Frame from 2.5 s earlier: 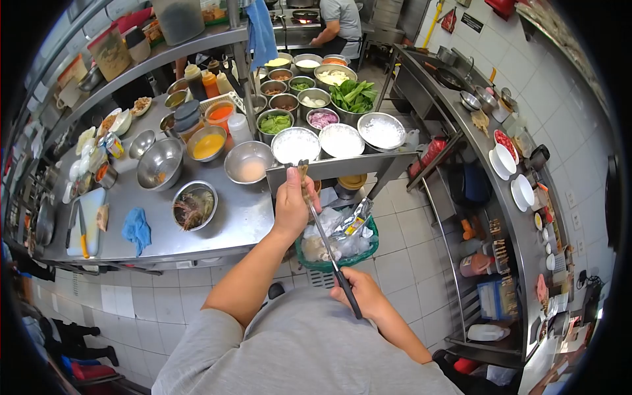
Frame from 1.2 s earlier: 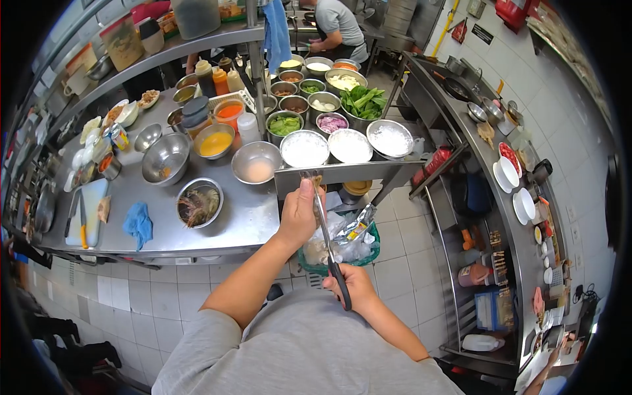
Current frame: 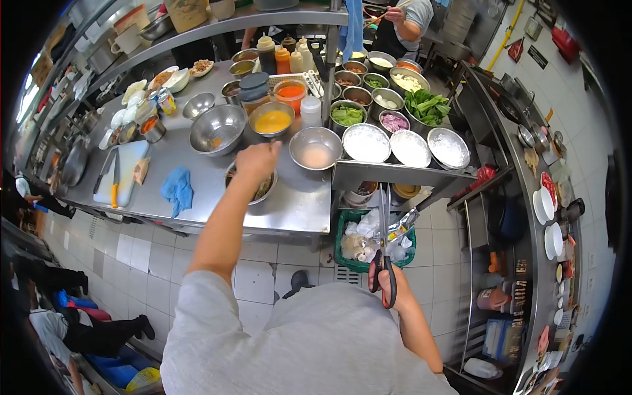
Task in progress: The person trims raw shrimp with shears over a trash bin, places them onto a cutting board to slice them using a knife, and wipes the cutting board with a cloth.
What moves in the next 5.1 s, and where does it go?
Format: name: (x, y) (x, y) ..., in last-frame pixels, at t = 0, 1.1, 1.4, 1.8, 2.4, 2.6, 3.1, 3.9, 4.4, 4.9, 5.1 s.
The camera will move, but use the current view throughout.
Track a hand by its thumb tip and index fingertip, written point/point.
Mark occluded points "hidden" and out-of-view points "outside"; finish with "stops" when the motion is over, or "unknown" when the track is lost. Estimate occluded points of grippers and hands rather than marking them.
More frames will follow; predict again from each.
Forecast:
black and red kitchen shears: (383, 247) (397, 244) (405, 247) (409, 248) (426, 264) (437, 270) (442, 268) (433, 265) (430, 268) (436, 272) (441, 269)
raw shrimp: hidden (257, 164) (252, 165) (251, 167) (410, 182) (456, 204) (447, 221) (433, 220) (427, 225) (405, 205) (421, 208)
left hand: (278, 141)/(267, 153) (257, 165)/(260, 148) (247, 174)/(251, 147) (249, 178)/(254, 168) (404, 183)/(404, 172) (448, 200)/(446, 193) (442, 223)/(443, 213) (426, 223)/(434, 212) (422, 227)/(431, 218) (406, 201)/(404, 192) (420, 204)/(423, 194)
right hand: (383, 270)/(372, 273) (390, 259)/(383, 270) (396, 262)/(390, 270) (402, 263)/(392, 273) (425, 283)/(409, 285) (439, 290)/(414, 291) (438, 280)/(417, 286) (429, 278)/(412, 284) (427, 277)/(412, 292) (453, 293)/(416, 300) (463, 292)/(423, 301)

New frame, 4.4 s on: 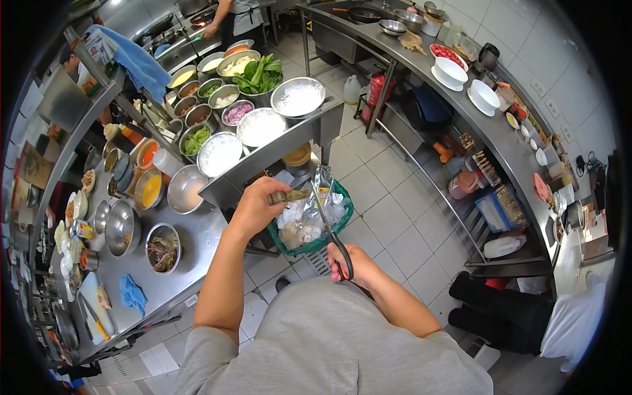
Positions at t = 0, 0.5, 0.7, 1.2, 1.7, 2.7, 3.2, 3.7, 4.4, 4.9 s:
black and red kitchen shears: (329, 229) (325, 235) (320, 233) (305, 242) (306, 235) (304, 246) (303, 245) stops
raw shrimp: (288, 197) (264, 190) (265, 189) (257, 201) (272, 197) (274, 204) (266, 196) (265, 198) (266, 197) (256, 184)
left hand: (284, 202)/(286, 188) (261, 187)/(256, 179) (258, 188)/(259, 174) (253, 196)/(260, 185) (249, 175)/(259, 180) (265, 182)/(266, 186) (248, 172)/(260, 181) (240, 171)/(257, 182) (243, 171)/(264, 182) (242, 170)/(262, 178)
right hand: (328, 241)/(331, 261) (354, 247)/(329, 271) (361, 242)/(329, 272) (338, 262)/(321, 276) (308, 258)/(316, 264) (304, 270)/(315, 271) (306, 274)/(319, 270) (304, 272)/(317, 269) (302, 270)/(313, 271) (300, 267)/(310, 268)

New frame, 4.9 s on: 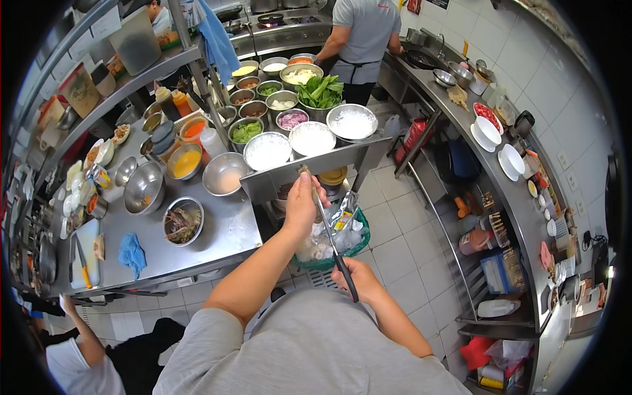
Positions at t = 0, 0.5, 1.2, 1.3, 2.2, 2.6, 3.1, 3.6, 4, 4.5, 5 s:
black and red kitchen shears: (334, 249) (330, 247) (325, 239) (324, 238) (311, 231) (310, 223) (300, 231) (291, 231) (292, 231) (289, 232) (305, 225)
raw shrimp: (311, 186) (306, 177) (301, 175) (301, 174) (291, 173) hidden hidden hidden hidden hidden hidden
left hand: (303, 169)/(317, 182) (298, 167)/(314, 177) (298, 168)/(312, 181) (297, 166)/(312, 179) (285, 175)/(300, 169) (221, 180)/(225, 181) (171, 202)/(171, 200) (167, 226)/(167, 217) (157, 225)/(158, 216) (177, 226)/(174, 218) (162, 228)/(165, 211)
right hand: (327, 271)/(334, 275) (323, 267)/(331, 274) (316, 257)/(324, 267) (315, 256)/(323, 266) (305, 244)/(309, 257) (311, 236)/(303, 250) (297, 244)/(296, 257) (284, 247)/(290, 256) (283, 247)/(287, 250) (281, 248)/(287, 252) (295, 240)/(300, 246)

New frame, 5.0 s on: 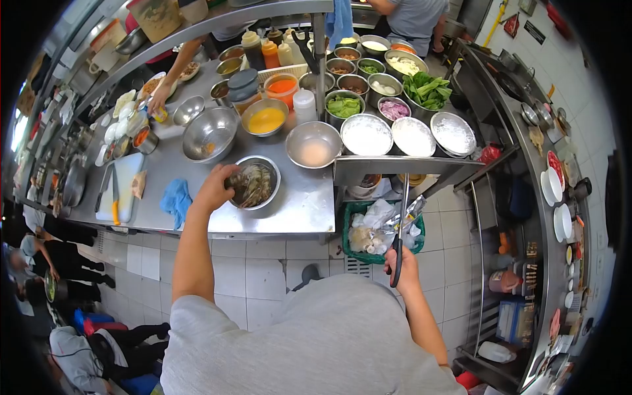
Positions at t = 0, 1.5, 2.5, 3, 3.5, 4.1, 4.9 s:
black and red kitchen shears: (400, 232) (424, 251) (453, 265) (444, 265) (434, 265) (459, 266) (454, 268)
raw shrimp: (237, 180) (383, 166) (465, 202) (454, 210) (447, 206) (439, 202) (439, 207)
left hand: (230, 189)/(239, 170) (381, 168)/(374, 144) (465, 206)/(461, 194) (454, 216)/(450, 203) (417, 237)/(419, 225) (433, 204)/(438, 193) (435, 208)/(446, 200)
right hand: (387, 246)/(387, 251) (413, 261)/(413, 268) (440, 280)/(435, 279) (432, 275)/(426, 280) (438, 271)/(422, 287) (472, 285)/(437, 301) (473, 285)/(437, 306)

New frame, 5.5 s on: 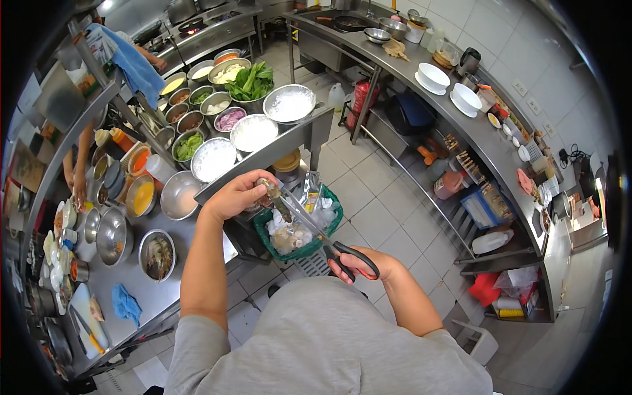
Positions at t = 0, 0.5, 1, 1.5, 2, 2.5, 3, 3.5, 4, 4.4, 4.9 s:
black and red kitchen shears: (322, 237) (317, 240) (309, 239) (299, 247) (299, 245) (299, 250) (303, 249) (303, 244) (301, 245) (296, 245) (296, 241)
raw shrimp: (275, 197) (278, 206) (282, 201) (270, 202) (272, 199) (266, 198) (262, 186) (268, 180) (262, 173) stops
left hand: (267, 185)/(275, 183) (269, 192)/(276, 191) (251, 188)/(272, 198) (262, 176)/(264, 183) (261, 172)/(266, 179) (239, 171)/(256, 181) (233, 159)/(258, 171) (245, 158)/(270, 173) (246, 159)/(269, 174) (240, 160)/(265, 172) (244, 160)/(258, 143)
right hand: (338, 254)/(342, 272) (329, 258)/(337, 272) (308, 257)/(319, 265) (305, 267)/(318, 268) (304, 266)/(318, 266) (306, 276)/(319, 270) (308, 270)/(321, 270) (310, 269)/(322, 269) (304, 266)/(316, 269) (302, 270)/(314, 269) (301, 268)/(311, 267)

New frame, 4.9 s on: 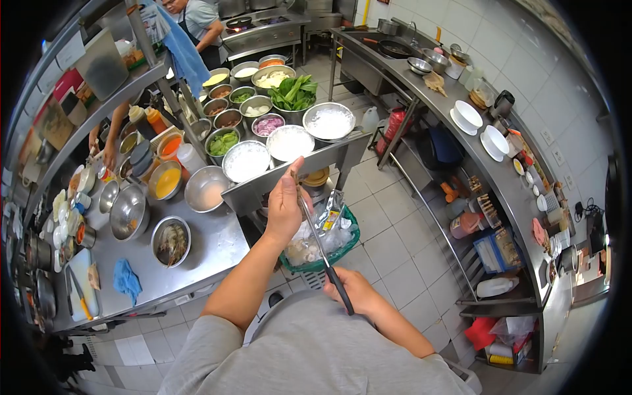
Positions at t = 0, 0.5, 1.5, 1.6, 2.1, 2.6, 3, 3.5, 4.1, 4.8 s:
black and red kitchen shears: (325, 259) (324, 252) (352, 244) (346, 250) (265, 277) (196, 260) (137, 250) stops
steel bowl of raw shrimp: (171, 242) (171, 242) (171, 242) (171, 242) (171, 242) (144, 282) (96, 316) (77, 322) (61, 309) (57, 307)
raw shrimp: (297, 188) (307, 196) (251, 219) hidden hidden hidden hidden hidden hidden hidden
left hand: (286, 172)/(300, 158) (297, 180)/(306, 165) (230, 189)/(257, 196) (210, 194)/(221, 202) (144, 241)/(141, 239) (134, 296)/(136, 296) (91, 330)/(93, 330) (75, 334)/(77, 335) (61, 319)/(63, 320) (61, 307)/(57, 303)
right hand: (319, 284)/(327, 284) (321, 276)/(327, 281) (346, 263)/(356, 263) (346, 273)/(360, 271) (247, 296)/(263, 296) (183, 280)/(190, 276) (123, 274)/(119, 263) (82, 293)/(79, 289) (78, 308)/(72, 297) (89, 312)/(88, 302)

